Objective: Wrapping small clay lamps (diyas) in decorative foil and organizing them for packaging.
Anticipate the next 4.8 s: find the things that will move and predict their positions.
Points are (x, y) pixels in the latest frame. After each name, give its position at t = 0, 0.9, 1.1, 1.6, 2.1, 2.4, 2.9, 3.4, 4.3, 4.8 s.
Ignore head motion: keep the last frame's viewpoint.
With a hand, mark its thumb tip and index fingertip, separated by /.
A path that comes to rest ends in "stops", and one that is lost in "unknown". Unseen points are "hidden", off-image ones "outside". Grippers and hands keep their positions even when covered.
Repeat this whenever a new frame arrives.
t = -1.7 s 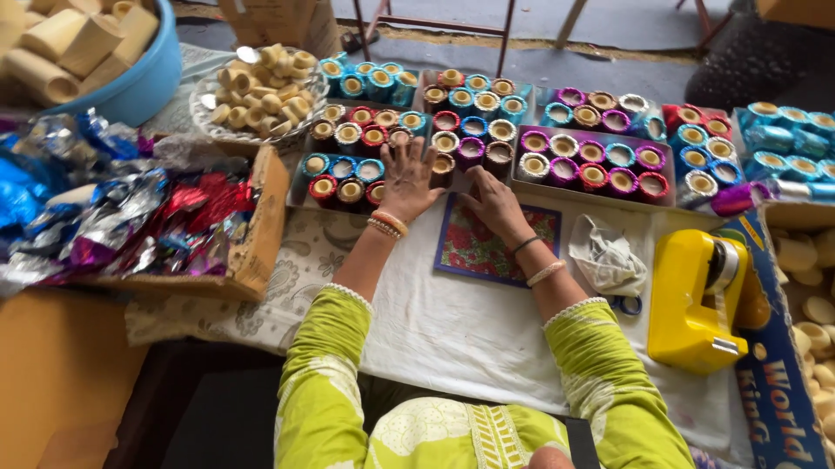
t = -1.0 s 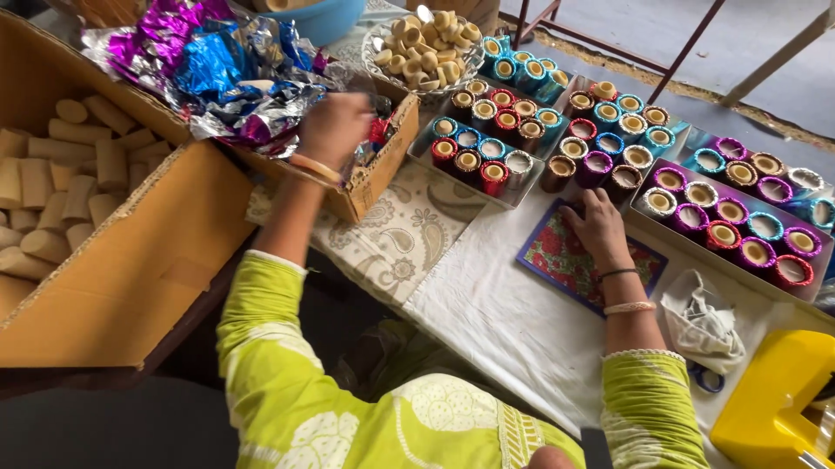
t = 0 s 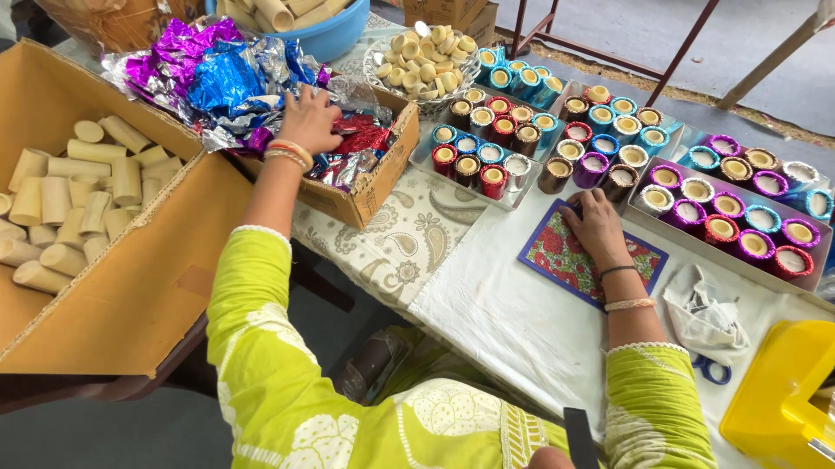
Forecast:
red foil sheet: (361, 133) (346, 44) (503, 10) (680, 202) (661, 208) (651, 215) (643, 227) (635, 237) (631, 236) (626, 238)
left hand: (338, 131)/(334, 119) outside (485, 59)/(496, 44) (635, 271)/(652, 245) (627, 203)/(628, 159) (623, 203)/(630, 160) (620, 214)/(636, 172) (619, 212)/(639, 181) (604, 213)/(636, 187) (602, 212)/(634, 190)
right hand: (563, 210)/(573, 201) (565, 208)/(578, 201) (602, 187)/(591, 189) (713, 194)/(738, 167) (692, 205)/(724, 177) (696, 200)/(710, 182) (716, 198)/(736, 171) (711, 199)/(713, 212) (717, 195)/(736, 206) (710, 201)/(728, 208)

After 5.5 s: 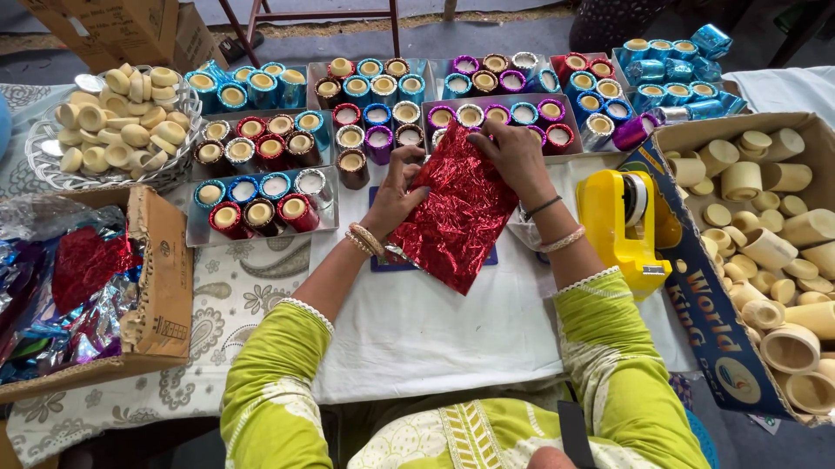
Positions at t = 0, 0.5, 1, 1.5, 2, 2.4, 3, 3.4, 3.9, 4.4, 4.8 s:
red foil sheet: (455, 208) (456, 205) (447, 194) (443, 192) (449, 190) (450, 154) (442, 140) (428, 126) (416, 123) (429, 133) (436, 138)
left hand: (427, 192)/(423, 155) (426, 199)/(446, 162) (408, 188)/(423, 149) (401, 186)/(414, 146) (409, 188)/(417, 145) (413, 175)/(410, 118) (408, 181)/(400, 113) (404, 170)/(381, 105) (399, 158)/(364, 101) (406, 167)/(379, 103) (410, 167)/(386, 108)
right hand: (469, 138)/(486, 139) (481, 140)/(492, 137) (514, 103)/(506, 113) (499, 126)/(502, 127) (515, 105)/(516, 110) (500, 117)/(498, 104) (469, 137)/(503, 103) (420, 214)/(412, 190) (415, 219)/(402, 208) (461, 141)/(478, 119) (472, 137)/(468, 132)

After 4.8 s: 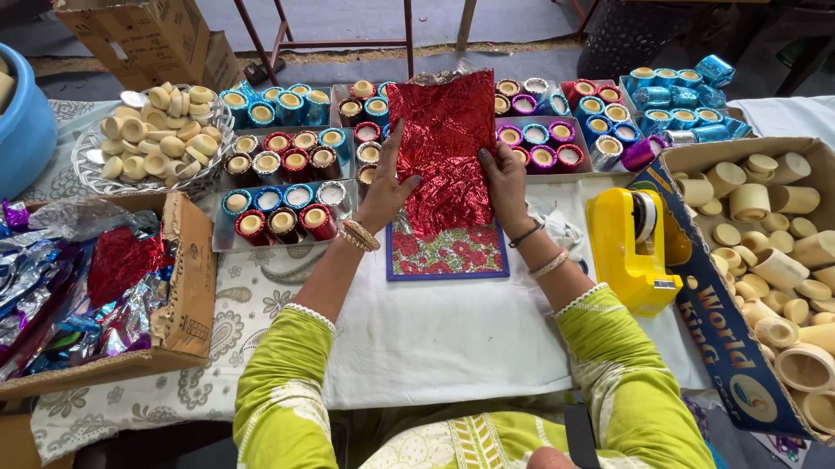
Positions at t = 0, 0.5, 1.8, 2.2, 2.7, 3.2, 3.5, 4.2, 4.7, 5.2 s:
red foil sheet: (446, 151) (447, 152) (449, 155) (462, 229) (460, 239) (455, 245) (454, 245) (452, 238) stops
left hand: (421, 178)/(400, 122) (414, 165)/(383, 121) (415, 179)/(401, 135) (437, 188)/(435, 153) (405, 200)/(391, 199) (461, 196)/(452, 174) (451, 198)/(437, 197) (445, 198)/(438, 192) (436, 193)/(431, 187) (428, 195)/(437, 190)
right hand: (481, 151)/(477, 146) (474, 153)/(484, 155) (481, 152)/(476, 146) (471, 199)/(465, 190) (477, 208)/(480, 195) (465, 212)/(468, 200) (471, 206)/(472, 197) (487, 189)/(485, 182) (485, 193)/(482, 190) (483, 191)/(481, 190)

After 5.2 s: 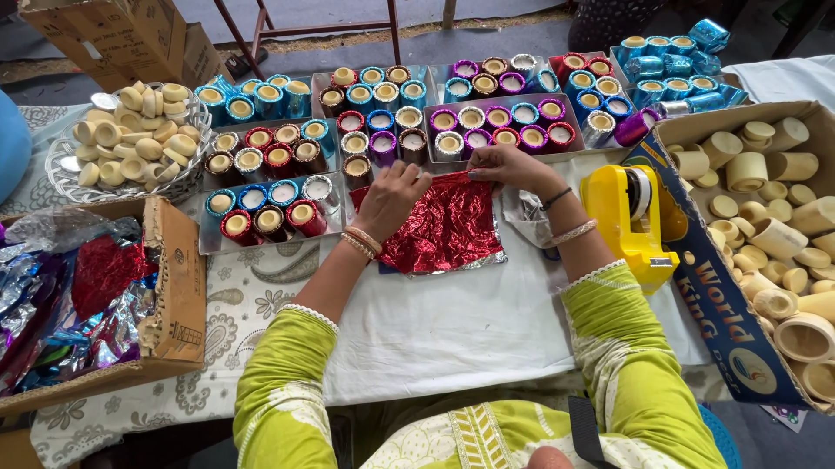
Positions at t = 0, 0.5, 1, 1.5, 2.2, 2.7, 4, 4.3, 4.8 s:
red foil sheet: (436, 225) (438, 230) (439, 230) (437, 229) (431, 234) (431, 243) (439, 262) (428, 258) (428, 270)
blue-handled scissors: (549, 251) (549, 251) (549, 251) (549, 251) (538, 241) (525, 278) (527, 274) (528, 311) (450, 236)
crumpled white cloth: (526, 214) (526, 214) (526, 214) (562, 175) (575, 201) stops
left hand: (414, 183)/(422, 177) (428, 184)/(430, 173) (436, 190)/(429, 186) (436, 191)/(430, 188) (433, 195)/(432, 184) (435, 202)/(436, 193) (446, 220)/(450, 211) (435, 220)/(437, 209) (386, 194)/(386, 182)
right hand: (470, 175)/(468, 174) (468, 180)/(466, 177) (516, 201)/(518, 174) (571, 186)/(574, 177) (565, 261)/(554, 227) (551, 302)/(544, 256) (581, 294)/(546, 278) (582, 300)/(554, 276) (486, 248)/(473, 236)

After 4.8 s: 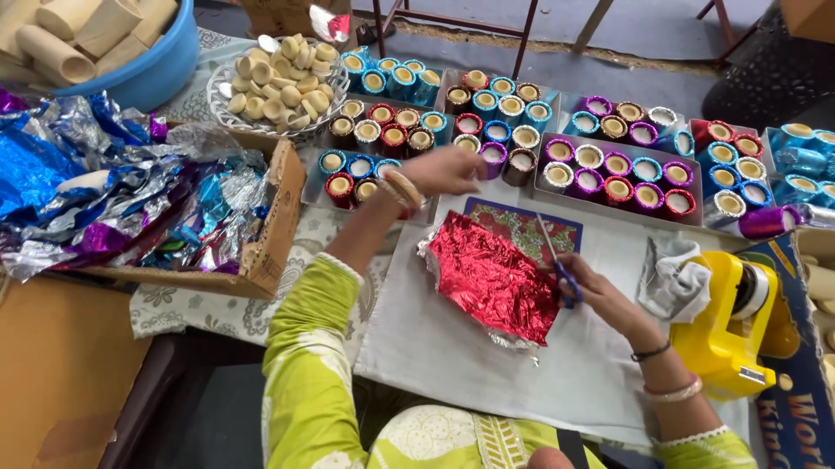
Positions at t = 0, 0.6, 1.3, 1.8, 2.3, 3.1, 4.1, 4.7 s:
red foil sheet: (493, 280) (490, 289) (488, 286) (506, 259) (505, 251) (505, 258) (501, 278) (499, 280)
blue-handled scissors: (558, 266) (571, 249) (576, 255) (626, 254) (647, 258) (657, 278) (643, 288) (633, 299)
left hand: (477, 195)/(481, 184) (511, 254)/(523, 230) (512, 255)/(512, 243) (528, 222)/(533, 209) (518, 218)/(521, 208) (518, 229)/(523, 220) (524, 257)/(542, 248) (526, 261)/(542, 252)
right hand: (560, 280)/(549, 263) (558, 279)/(548, 261) (578, 269)/(569, 252) (629, 277)/(592, 260) (650, 280)/(614, 264) (660, 304)/(616, 287) (651, 322)/(616, 296) (644, 335)/(614, 295)

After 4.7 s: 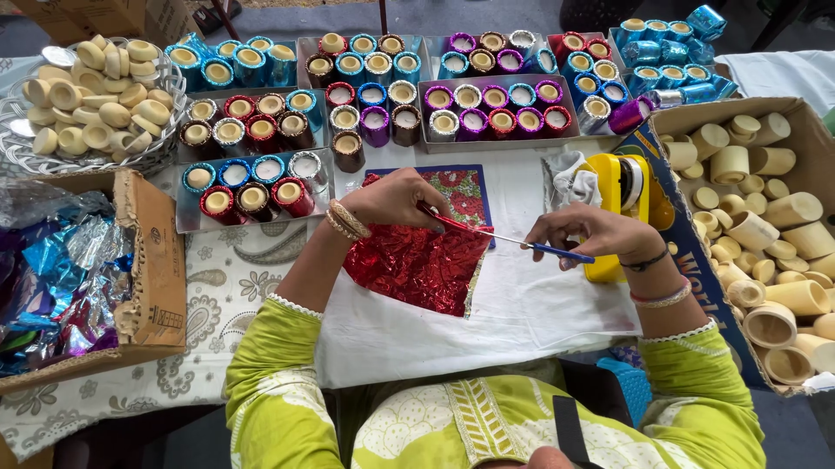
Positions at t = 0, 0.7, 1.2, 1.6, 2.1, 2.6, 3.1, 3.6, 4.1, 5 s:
red foil sheet: (417, 261) (430, 270) (435, 268) (438, 269) (439, 269) (441, 263) (447, 265) (453, 266) (458, 266) (474, 271)
blue-handled scissors: (535, 246) (534, 252) (533, 243) (528, 241) (521, 240) (521, 236) (514, 232) stops
left hand: (438, 233)/(451, 220) (449, 239)/(460, 227) (457, 235)/(462, 222) (459, 233)/(463, 224) (464, 233)/(462, 225) (462, 229)/(457, 214) (469, 231)/(458, 214) (463, 228)/(454, 211) (473, 234)/(464, 217) (456, 222)/(452, 205)
right hand: (559, 270)/(526, 241) (555, 275)/(525, 250) (549, 268)/(525, 246) (549, 268)/(528, 250) (541, 267)/(525, 249) (540, 263)/(525, 247) (533, 256)/(521, 242) (533, 257)/(518, 233) (524, 255)/(495, 211) (525, 251)/(504, 226)

